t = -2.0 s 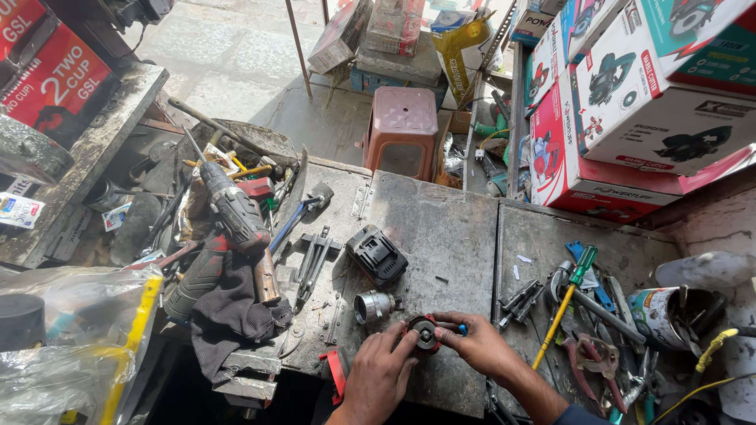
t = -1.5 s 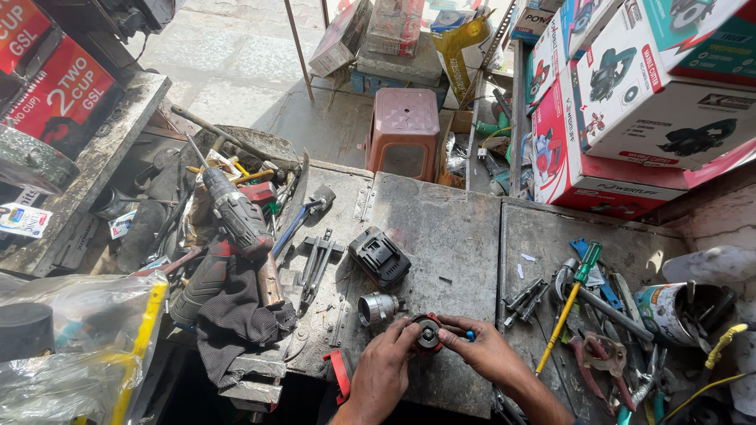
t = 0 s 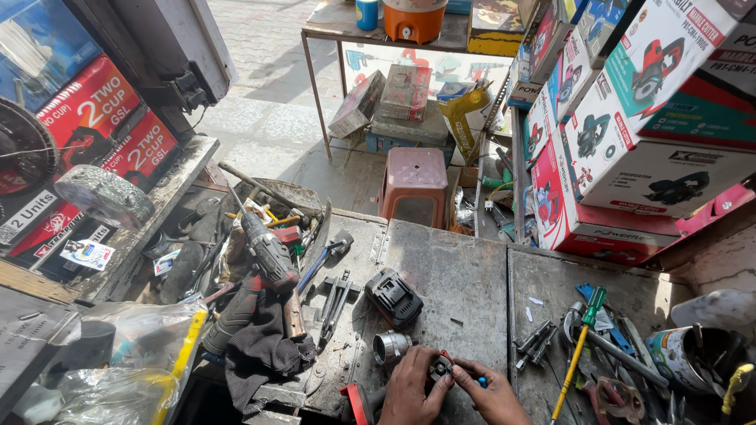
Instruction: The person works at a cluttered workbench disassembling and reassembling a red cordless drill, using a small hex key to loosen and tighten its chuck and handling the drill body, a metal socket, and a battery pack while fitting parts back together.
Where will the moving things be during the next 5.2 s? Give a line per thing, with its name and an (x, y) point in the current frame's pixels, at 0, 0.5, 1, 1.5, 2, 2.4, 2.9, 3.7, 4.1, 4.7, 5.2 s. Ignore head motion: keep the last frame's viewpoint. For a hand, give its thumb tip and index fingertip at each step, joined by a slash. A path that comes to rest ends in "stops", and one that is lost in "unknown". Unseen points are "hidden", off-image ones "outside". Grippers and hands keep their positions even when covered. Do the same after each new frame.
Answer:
red and black cordless drill body: (436, 369) (435, 375) (442, 388) (443, 390) (447, 394) (449, 396) (449, 395) (449, 395) (444, 391) (430, 383) (426, 373)
small blue-handled hex driver: (482, 381) (483, 384) hidden hidden hidden hidden hidden hidden (493, 385) (475, 399) (469, 394)
left hand: (451, 377)/(436, 350) (448, 387)/(435, 360) (456, 403)/(439, 370) (458, 408)/(440, 370) (463, 412)/(443, 373) (464, 414)/(444, 375) (463, 413)/(444, 375) (463, 412)/(445, 376) (454, 408)/(439, 373) (440, 395)/(427, 362) (434, 383)/(423, 354)
right hand: (448, 363)/(445, 356) (451, 370)/(451, 367) (432, 338)/(431, 329) (426, 345)/(425, 341) (431, 345)/(427, 340) (434, 345)/(436, 336) (433, 347)/(438, 341) (422, 342)/(420, 332) (463, 381)/(461, 367) (444, 389)/(441, 368) (437, 382)/(437, 360)

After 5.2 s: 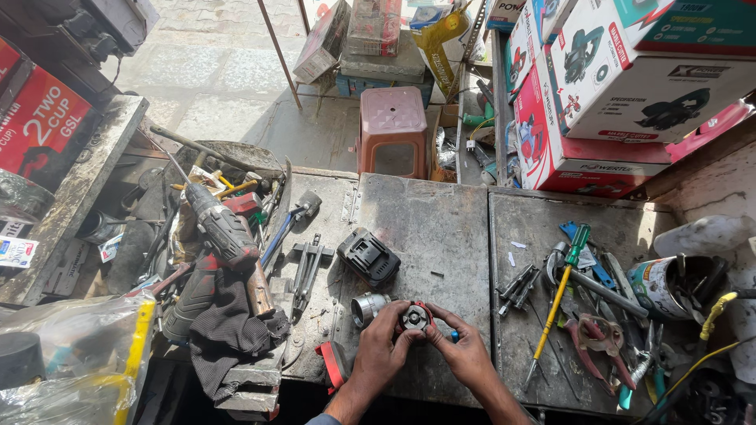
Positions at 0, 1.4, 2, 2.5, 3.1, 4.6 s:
red and black cordless drill body: (412, 321) (389, 339) (399, 353) (409, 348) (420, 339) (428, 338)
small blue-handled hex driver: (455, 335) (437, 367) (451, 397) (464, 388) (463, 366) (458, 327)
left hand: (419, 331)/(407, 304) (382, 346)/(383, 316) (383, 359)/(394, 325) (397, 350)/(405, 320) (420, 352)/(420, 319) (425, 340)/(427, 336)
right hand: (423, 328)/(423, 306) (397, 366)/(409, 327) (404, 388)/(424, 345) (417, 380)/(434, 343) (422, 359)/(439, 326) (438, 340)/(439, 330)

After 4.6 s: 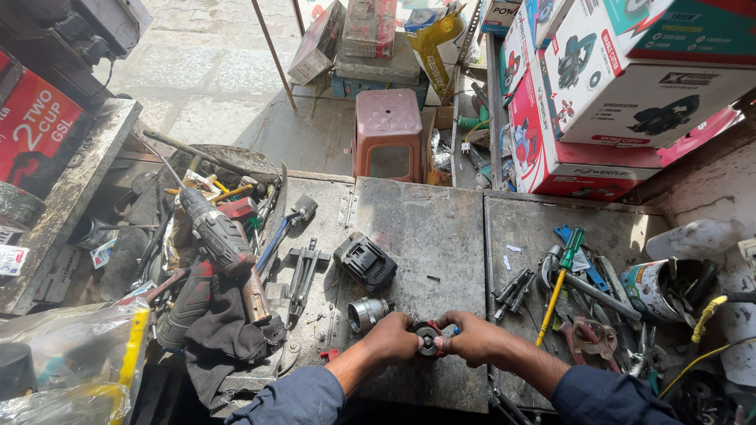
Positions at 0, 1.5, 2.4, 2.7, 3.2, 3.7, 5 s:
red and black cordless drill body: (424, 341) (421, 331) (417, 331) (417, 331) (424, 336) (409, 318) (433, 325)
small blue-handled hex driver: (454, 329) (461, 326) (462, 337) (465, 341) (502, 347) (487, 349) (500, 353)
left hand: (421, 343)/(423, 339) (431, 361)/(415, 287) (431, 358)/(412, 287) (433, 357)/(412, 288) (434, 372)/(443, 299) (429, 321)/(413, 286) (425, 280)/(425, 267)
right hand: (435, 342)/(435, 333) (433, 327)/(431, 319) (431, 332)/(431, 316) (434, 333)/(435, 319) (482, 324)/(467, 319) (520, 321)/(481, 331) (478, 340)/(476, 328)

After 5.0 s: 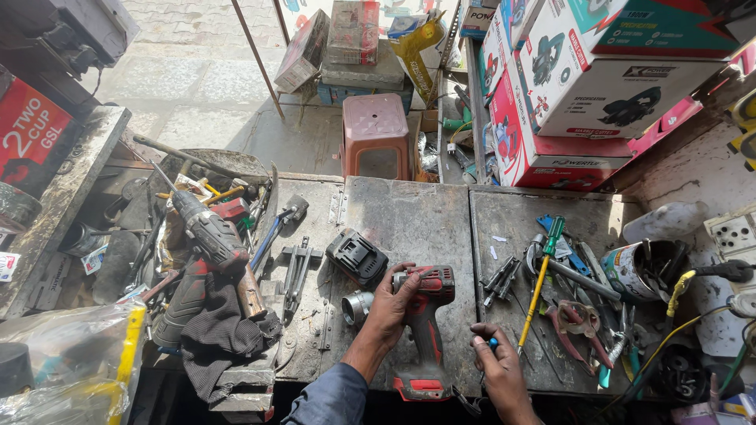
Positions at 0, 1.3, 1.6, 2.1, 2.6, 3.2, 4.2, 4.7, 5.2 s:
red and black cordless drill body: (425, 319) (437, 341) (431, 333) (429, 327) (425, 325) (423, 318) stops
small blue-handled hex driver: (491, 344) (451, 357) (458, 356) (470, 355) (466, 353) (478, 334) (460, 286) (457, 292) (460, 293)
left hand: (416, 275)/(416, 263) (451, 290)/(442, 288) (447, 284)/(428, 277) (448, 278)/(425, 277) (447, 277)/(428, 268) (428, 262)/(424, 252) (436, 309)/(427, 266) (427, 317)/(429, 275) (432, 315)/(431, 274)
right hand: (470, 332)/(467, 321) (431, 360)/(419, 350) (465, 337)/(446, 346) (459, 354)/(445, 346) (459, 356)/(441, 346) (470, 336)/(462, 330) (428, 293)/(433, 272) (430, 302)/(442, 283) (431, 301)/(443, 282)

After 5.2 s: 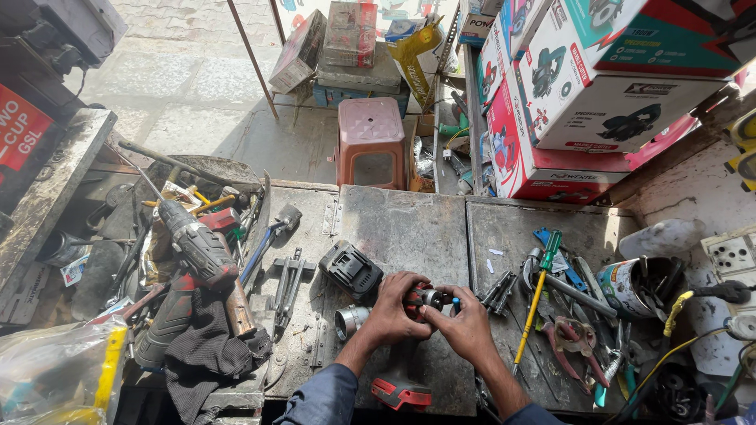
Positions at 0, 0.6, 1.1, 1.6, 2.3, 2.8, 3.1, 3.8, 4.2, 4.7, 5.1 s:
red and black cordless drill body: (411, 328) (425, 329) (420, 326) (420, 324) (422, 324) (419, 311) (417, 312) (416, 320) (416, 314) (418, 316) (414, 307)
small blue-handled hex driver: (455, 303) (470, 306) (454, 337) (446, 337) (435, 339) (428, 344) hidden hidden hidden (428, 346) hidden
left hand: (426, 327)/(426, 284) (444, 319)/(424, 271) (428, 370)/(409, 334) (431, 367)/(409, 329) (424, 355)/(411, 328) (432, 348)/(429, 337) (431, 348)/(429, 346) (419, 361)/(418, 356) (420, 353)/(420, 349) (423, 351)/(421, 345) (424, 362)/(432, 342)
right hand: (425, 311)/(437, 292) (449, 294)/(453, 284) (456, 338)/(456, 326) (444, 340)/(445, 327) (439, 344)/(432, 329) (432, 344)/(429, 333) (429, 338)/(423, 349) (442, 339)/(435, 367) (434, 336)/(437, 363) (429, 354)/(429, 337) (424, 350)/(443, 334)

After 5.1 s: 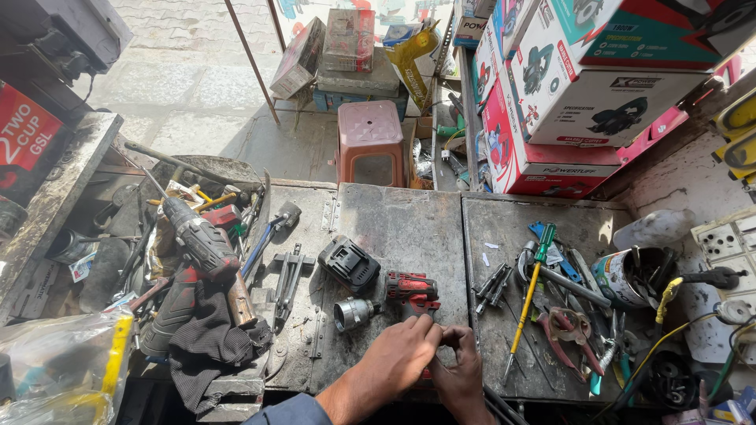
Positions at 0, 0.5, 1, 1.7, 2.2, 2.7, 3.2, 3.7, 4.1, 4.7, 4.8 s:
red and black cordless drill body: (413, 303) (409, 314) (402, 311) (402, 313) (407, 302) (409, 308) stops
left hand: (424, 356)/(431, 336) (428, 370)/(417, 367) (422, 373)/(413, 368) (424, 372)/(417, 372) (446, 348)/(432, 331) (429, 331)/(436, 318) (414, 334)/(412, 321) (416, 336)/(418, 328) (420, 337)/(419, 329) (419, 348)/(426, 319) (421, 344)/(428, 326)
right hand: (423, 346)/(442, 330) (411, 364)/(417, 355) (401, 373)/(410, 356) (400, 376)/(406, 366) (413, 364)/(415, 347) (419, 381)/(427, 352) (434, 340)/(439, 319) (413, 334)/(415, 319) (426, 338)/(417, 324) (420, 343)/(415, 327) (418, 343)/(414, 329)

